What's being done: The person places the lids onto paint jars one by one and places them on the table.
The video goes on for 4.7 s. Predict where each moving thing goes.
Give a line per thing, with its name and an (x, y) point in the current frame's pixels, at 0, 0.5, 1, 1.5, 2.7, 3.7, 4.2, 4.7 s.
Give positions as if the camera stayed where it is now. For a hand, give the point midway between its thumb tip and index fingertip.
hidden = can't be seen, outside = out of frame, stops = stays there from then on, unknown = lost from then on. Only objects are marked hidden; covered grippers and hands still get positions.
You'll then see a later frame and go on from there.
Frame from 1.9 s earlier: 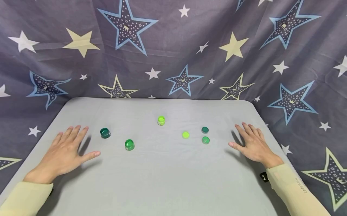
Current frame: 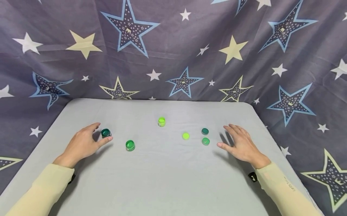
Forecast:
dark green paint jar: (106, 133) (106, 133) (106, 133) (106, 133) (113, 132) (124, 136) (130, 140) (135, 143)
left hand: (103, 130) (104, 131) (105, 133) (105, 133) (113, 134) (124, 138) (130, 142) (135, 146)
right hand: (216, 135) (212, 134) (210, 135) (208, 134) (204, 130) (201, 129) stops

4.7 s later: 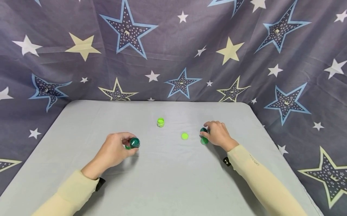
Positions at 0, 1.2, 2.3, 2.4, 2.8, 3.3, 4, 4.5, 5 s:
dark green paint jar: (134, 143) (145, 150) (153, 155) (153, 155) (155, 157) (157, 160) (159, 164) (161, 166) (162, 168)
dark green jar lid: (203, 131) (204, 130) (200, 134) (200, 134) (198, 138) (194, 143) (187, 151) (182, 157) (179, 162)
left hand: (134, 146) (143, 153) (151, 157) (152, 158) (153, 160) (156, 163) (158, 167) (159, 169) (160, 170)
right hand: (198, 129) (197, 129) (193, 133) (192, 134) (190, 138) (187, 143) (180, 153) (175, 158) (171, 162)

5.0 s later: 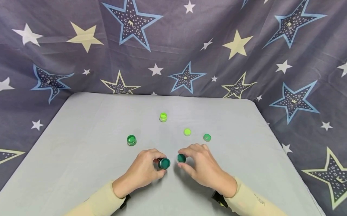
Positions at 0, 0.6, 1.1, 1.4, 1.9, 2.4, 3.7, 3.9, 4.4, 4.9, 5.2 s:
dark green jar lid: (182, 158) (177, 161) (173, 162) (172, 162) (170, 162) (170, 161) (170, 159) (170, 158) (170, 160) stops
right hand: (174, 159) (169, 163) (166, 164) (165, 164) (164, 164) (164, 163) (165, 162) (165, 160) (164, 160) (165, 164) (167, 165)

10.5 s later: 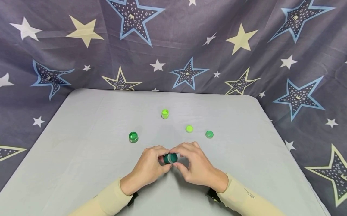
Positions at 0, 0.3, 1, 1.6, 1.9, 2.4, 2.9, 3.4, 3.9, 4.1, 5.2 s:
dark green paint jar: (166, 158) (167, 159) (166, 158) (166, 158) (166, 158) (166, 158) (166, 158) (166, 158) (167, 158) (166, 157) (138, 133)
dark green jar lid: (173, 158) (173, 157) (173, 157) (173, 157) (173, 157) (173, 157) (173, 157) (173, 157) (172, 157) (172, 155) (140, 129)
left hand: (168, 160) (168, 159) (168, 160) (169, 160) (168, 160) (168, 160) (168, 160) (168, 161) (168, 159) (168, 158) (137, 132)
right hand: (167, 158) (167, 157) (167, 158) (166, 158) (167, 159) (167, 158) (166, 158) (166, 159) (167, 157) (168, 155) (181, 150)

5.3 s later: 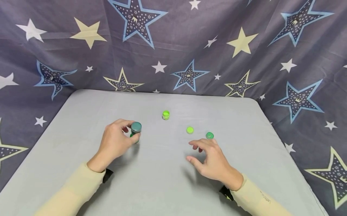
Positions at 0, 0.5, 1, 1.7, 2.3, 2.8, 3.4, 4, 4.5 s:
dark green paint jar: (136, 131) (119, 121) (114, 123) (115, 126) stops
dark green jar lid: (136, 127) (118, 117) (114, 118) (114, 122) stops
left hand: (134, 129) (117, 119) (113, 121) (113, 124) (114, 121) (123, 128) (129, 134) (132, 137) (133, 139)
right hand: (183, 150) (189, 149) (190, 149) (189, 150) (190, 149) (191, 146) (194, 145) stops

